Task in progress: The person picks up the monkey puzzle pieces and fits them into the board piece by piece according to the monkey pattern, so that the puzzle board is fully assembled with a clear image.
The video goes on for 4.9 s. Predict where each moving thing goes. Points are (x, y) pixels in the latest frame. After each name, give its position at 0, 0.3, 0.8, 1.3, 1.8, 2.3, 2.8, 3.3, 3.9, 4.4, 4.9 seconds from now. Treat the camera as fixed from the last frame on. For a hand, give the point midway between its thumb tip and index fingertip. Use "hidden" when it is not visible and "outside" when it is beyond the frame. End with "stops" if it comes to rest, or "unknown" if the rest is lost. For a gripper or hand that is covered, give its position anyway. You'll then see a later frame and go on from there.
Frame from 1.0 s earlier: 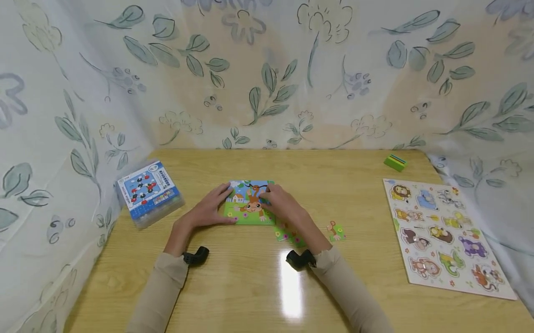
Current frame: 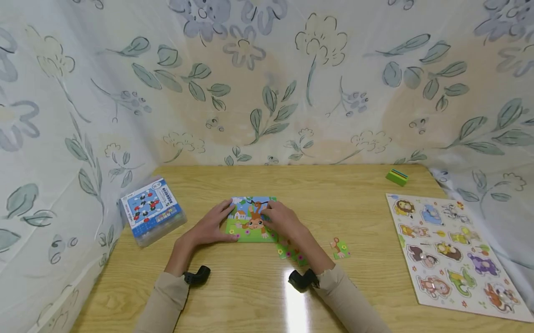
right hand: (263, 222) (262, 222) (262, 221) (266, 223) (273, 227) (272, 226) (273, 229) (288, 250) (290, 255) stops

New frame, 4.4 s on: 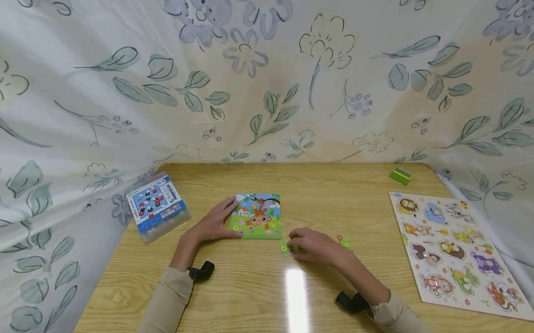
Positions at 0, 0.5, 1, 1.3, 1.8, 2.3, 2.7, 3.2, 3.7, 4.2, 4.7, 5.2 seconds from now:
green jigsaw piece with yellow flower: (288, 249) (288, 248) (289, 250) (289, 250) (289, 249) (287, 248) (285, 246) (277, 241) (272, 235) (252, 224) (239, 224) (237, 224)
right hand: (294, 254) (294, 256) (295, 256) (294, 255) (295, 252) (293, 251) (291, 250) (281, 245) (275, 240) (256, 230) (244, 230) (243, 231)

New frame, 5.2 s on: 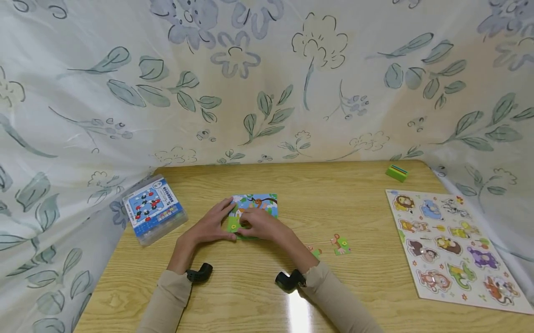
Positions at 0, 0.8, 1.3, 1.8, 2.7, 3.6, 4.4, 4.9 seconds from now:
right hand: (240, 231) (239, 233) (240, 233) (238, 233) (238, 234) (240, 228) (242, 226) (263, 230)

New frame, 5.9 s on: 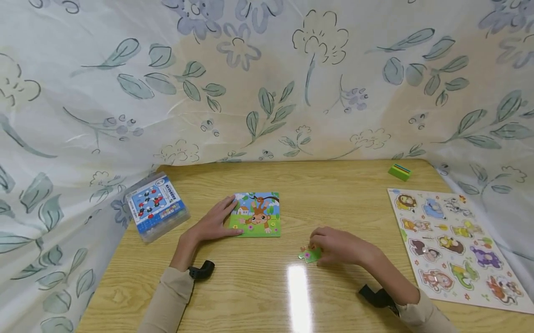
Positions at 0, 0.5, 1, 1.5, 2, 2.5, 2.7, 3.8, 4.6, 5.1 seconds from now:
green jigsaw piece with pink flower: (310, 254) (310, 255) (310, 253) (309, 253) (309, 252) (307, 249) (307, 248) (299, 242) (253, 223) (253, 225)
right hand: (318, 259) (320, 257) (317, 255) (316, 254) (315, 254) (316, 251) (316, 250) (304, 241) (259, 223) (256, 226)

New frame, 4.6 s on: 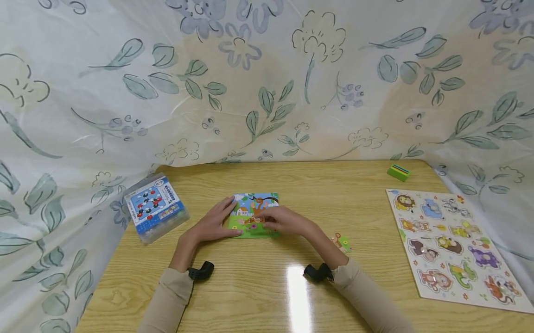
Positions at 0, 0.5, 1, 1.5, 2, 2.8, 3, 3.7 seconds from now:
right hand: (260, 224) (257, 226) (254, 226) (253, 225) (254, 229) (264, 230) (287, 232) (341, 243)

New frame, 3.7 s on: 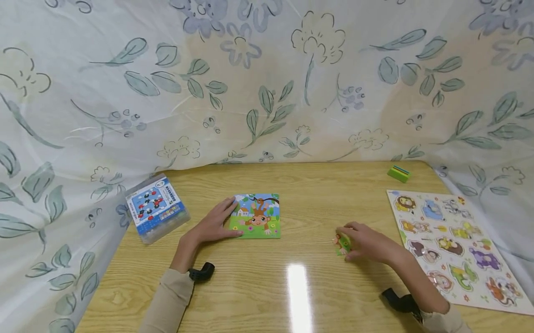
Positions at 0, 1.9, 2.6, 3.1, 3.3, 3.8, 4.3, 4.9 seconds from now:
green jigsaw piece with monkey arm: (343, 243) (339, 242) (314, 240) (274, 221) (270, 221) (269, 224) stops
right hand: (341, 244) (338, 245) (317, 235) (278, 220) (272, 220) (271, 222) (271, 225) (270, 230)

